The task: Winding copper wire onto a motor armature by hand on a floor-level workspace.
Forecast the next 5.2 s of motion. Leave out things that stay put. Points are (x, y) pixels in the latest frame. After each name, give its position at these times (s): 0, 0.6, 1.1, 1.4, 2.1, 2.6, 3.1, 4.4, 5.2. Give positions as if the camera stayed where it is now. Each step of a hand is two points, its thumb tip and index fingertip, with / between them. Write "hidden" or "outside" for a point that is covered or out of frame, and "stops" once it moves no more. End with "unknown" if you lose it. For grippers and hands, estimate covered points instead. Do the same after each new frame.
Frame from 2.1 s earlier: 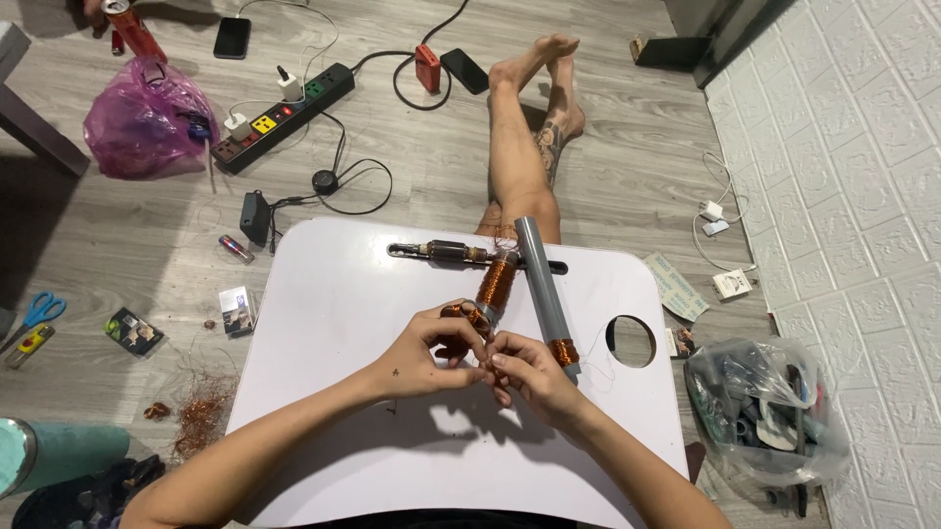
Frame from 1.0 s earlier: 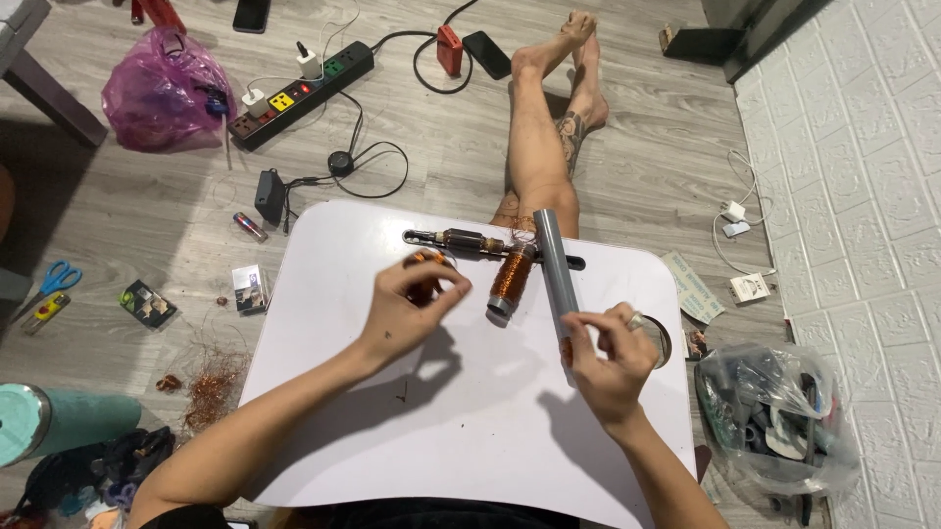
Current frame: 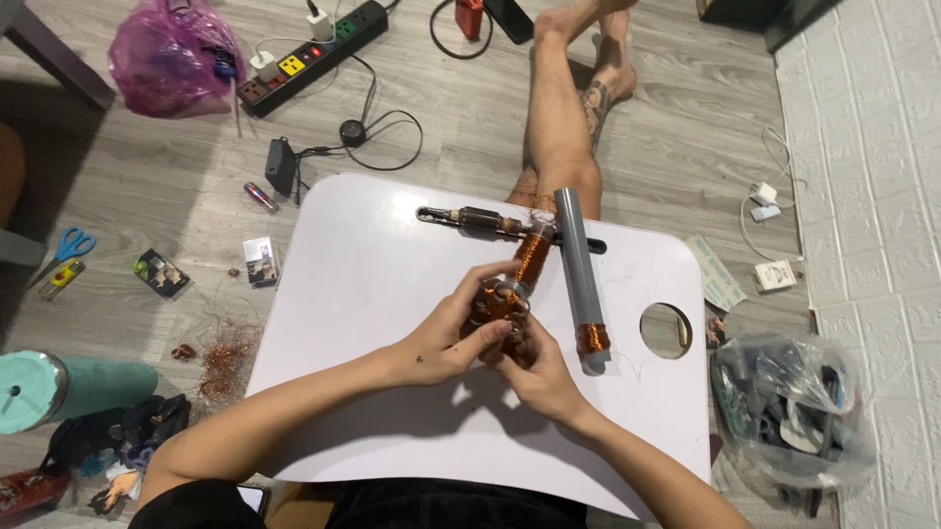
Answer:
copper-wound metal ring armature: (500, 309) (486, 298) (470, 293) (485, 301) (513, 315) (493, 303) (506, 332) (508, 307) (510, 330)
thin copper wire strand: (532, 304) (509, 319) (487, 328) (513, 326) (508, 328) (505, 330) hidden hidden hidden
left hand: (507, 322)/(521, 260) (491, 308)/(498, 270) (493, 314)/(488, 269) (502, 317)/(502, 274) (509, 331)/(512, 296) (504, 317)/(500, 290) (501, 338)/(513, 312) (508, 329)/(501, 301) (508, 347)/(507, 316)
right hand: (485, 362)/(487, 321) (513, 322)/(501, 326) (498, 347)/(487, 332) (526, 330)/(512, 326) (521, 328)/(512, 331) (520, 336)/(510, 336) (530, 328)/(516, 326) (508, 339)/(509, 352) (527, 322)/(519, 322)

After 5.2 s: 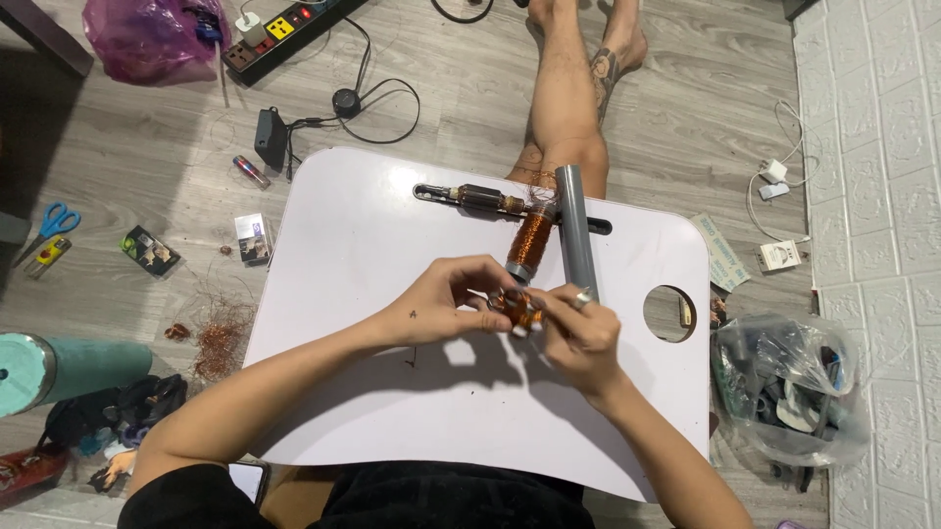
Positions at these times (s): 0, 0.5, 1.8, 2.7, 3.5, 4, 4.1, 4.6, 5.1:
copper-wound metal ring armature: (518, 309) (508, 288) (509, 284) (515, 283) (499, 349) (507, 299) (503, 273) (502, 258) (511, 322)
thin copper wire strand: hidden (522, 308) (513, 316) hidden (518, 331) (511, 323) (510, 321) (503, 313) (501, 310)
left hand: (515, 327)/(514, 295) (516, 305)/(500, 278) (518, 302)/(508, 272) (515, 311)/(505, 277) (491, 360)/(507, 335) (496, 321)/(502, 284) (502, 302)/(497, 266) (503, 280)/(492, 247) (501, 339)/(518, 307)
right hand: (535, 300)/(527, 300) (537, 311)/(525, 312) (528, 323)/(515, 319) (523, 315)/(516, 322) (531, 334)/(526, 333) (531, 309)/(521, 303) (520, 314)/(512, 311) (509, 326)/(505, 323) (549, 299)/(537, 301)

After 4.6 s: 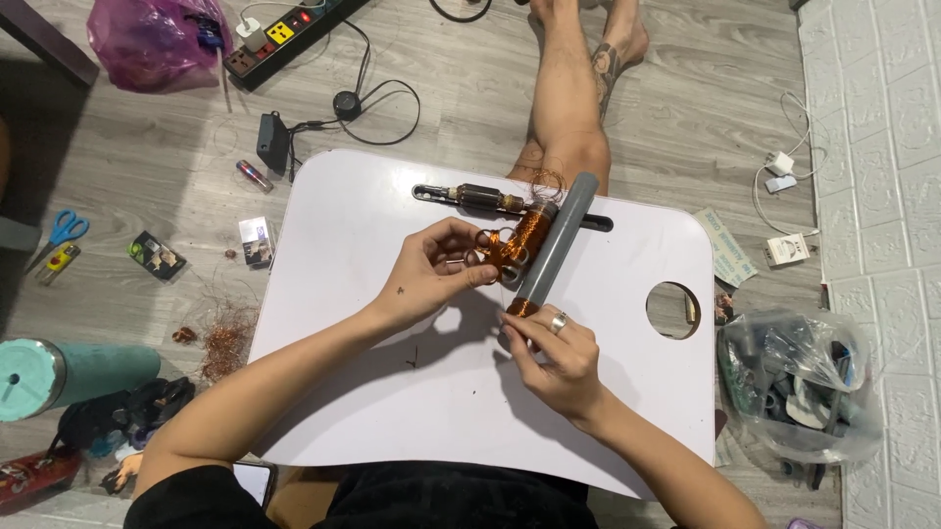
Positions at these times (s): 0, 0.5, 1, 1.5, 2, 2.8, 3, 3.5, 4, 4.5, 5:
copper-wound metal ring armature: (500, 254) (509, 319) (502, 262) (503, 286) (512, 293) (514, 307) (499, 269) (516, 330) (501, 270) (501, 275) (507, 303)
thin copper wire strand: (501, 310) (499, 307) (497, 304) hidden hidden hidden (493, 307) (496, 309) (498, 311) (540, 300) (563, 274)
left hand: (501, 277)/(490, 244) (500, 337)/(516, 304) (506, 294)/(491, 258) (507, 304)/(513, 268) (508, 311)/(511, 270) (511, 323)/(516, 283) (505, 296)/(496, 258) (507, 335)/(523, 305) (508, 295)/(503, 255) (498, 280)/(513, 249) (496, 307)/(524, 283)
right hand: (508, 323)/(503, 320) (548, 295)/(536, 297) (506, 316)/(498, 312) (542, 302)/(530, 301) (513, 312)/(506, 319) (536, 298)/(526, 308) (505, 316)/(497, 321) (556, 294)/(546, 296) (507, 318)/(499, 321) (555, 305)/(541, 301) (578, 273)/(565, 277)

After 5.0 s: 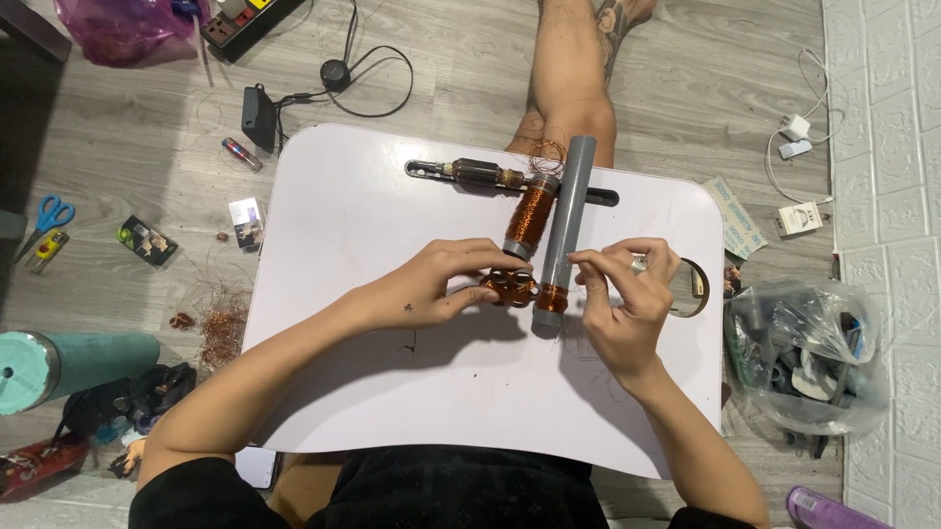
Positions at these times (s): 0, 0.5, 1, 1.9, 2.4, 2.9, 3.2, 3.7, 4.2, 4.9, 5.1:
copper-wound metal ring armature: (509, 288) (504, 288) (513, 270) (507, 256) (463, 220) (380, 145) (371, 129) (461, 204) (497, 247) (510, 244) (500, 233)
thin copper wire strand: (568, 257) (541, 261) (531, 270) (512, 285) (508, 289) (606, 341) (600, 338) (602, 353) (630, 332) stops
left hand: (497, 292)/(526, 267) (503, 299)/(529, 276) (513, 280)/(523, 263) (514, 273)/(518, 245) (446, 222)/(465, 195) (356, 154)/(382, 137) (352, 139)/(367, 125) (455, 208)/(458, 180) (491, 249)/(505, 224) (510, 260)/(506, 233) (506, 249)/(501, 220)
right hand: (584, 256)/(570, 259) (556, 263)/(541, 264) (527, 284)/(530, 297) (520, 293)/(520, 297) (528, 323)/(512, 311) (605, 272)/(582, 288) (618, 294)/(607, 314) (559, 305)/(605, 199) (525, 283)/(521, 283) (512, 297)/(510, 298) (534, 281)/(530, 280)

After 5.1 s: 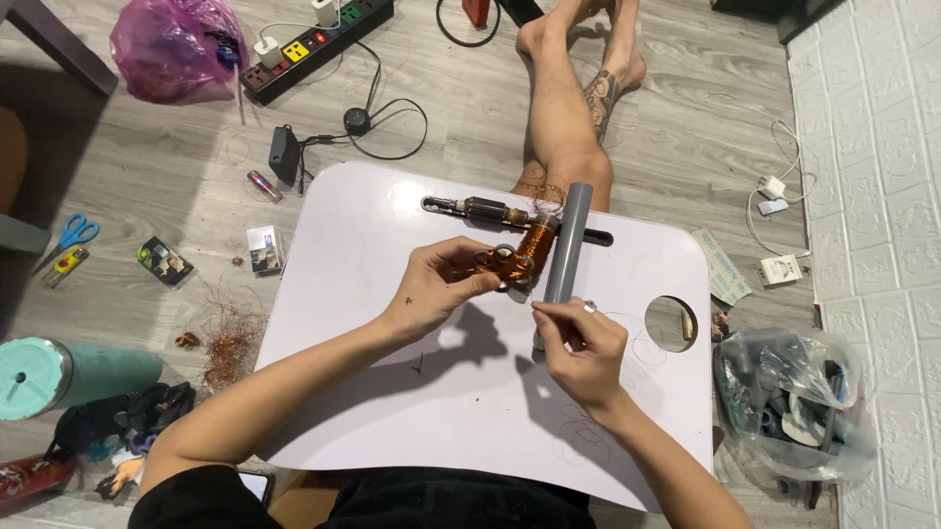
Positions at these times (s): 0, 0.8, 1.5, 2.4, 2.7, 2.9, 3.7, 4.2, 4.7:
copper-wound metal ring armature: (504, 267) (523, 331) (513, 286) (524, 307) (521, 296) (518, 292) (525, 334) (526, 318) (514, 283)
thin copper wire strand: (625, 367) (570, 420) (567, 436) (588, 432) (590, 436) (586, 435) (600, 431) (596, 438) (588, 445)
left hand: (509, 282)/(506, 256) (521, 347)/(528, 316) (516, 300)/(513, 273) (516, 322)/(512, 299) (519, 311)/(507, 292) (519, 307)/(506, 290) (519, 351)/(532, 322) (517, 333)/(522, 302) (510, 297)/(503, 275)
right hand: (533, 314)/(530, 312) (541, 302)/(534, 303) (529, 320)/(521, 322) (543, 312)/(531, 327) (528, 315)/(522, 330) (522, 316)/(521, 327) (555, 313)/(547, 313) (539, 322)/(532, 332) (529, 327)/(522, 323)

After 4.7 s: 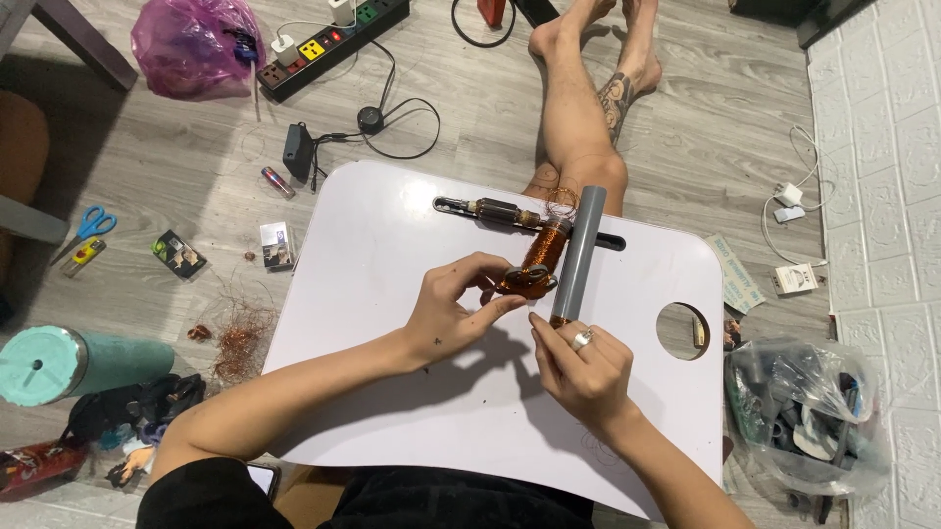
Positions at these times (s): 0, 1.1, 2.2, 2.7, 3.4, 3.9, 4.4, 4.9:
copper-wound metal ring armature: (526, 282) (533, 346) (525, 340) (529, 352) (527, 290) (521, 305) (516, 355) (530, 291)
thin copper wire strand: (598, 445) (610, 428) hidden (543, 328) hidden hidden (537, 330) (539, 326)
left hand: (522, 296)/(516, 273) (521, 352)/(542, 326) (522, 349)/(538, 321) (519, 359)/(539, 329) (527, 313)/(525, 278) (528, 316)/(533, 287) (509, 358)/(526, 339) (523, 313)/(525, 279)
right hand: (541, 326)/(533, 322) (560, 318)/(553, 322) (552, 327)/(544, 329) (554, 324)/(546, 329) (531, 323)/(524, 327) (551, 323)/(542, 325) (544, 328)/(540, 334) (537, 327)/(526, 332)

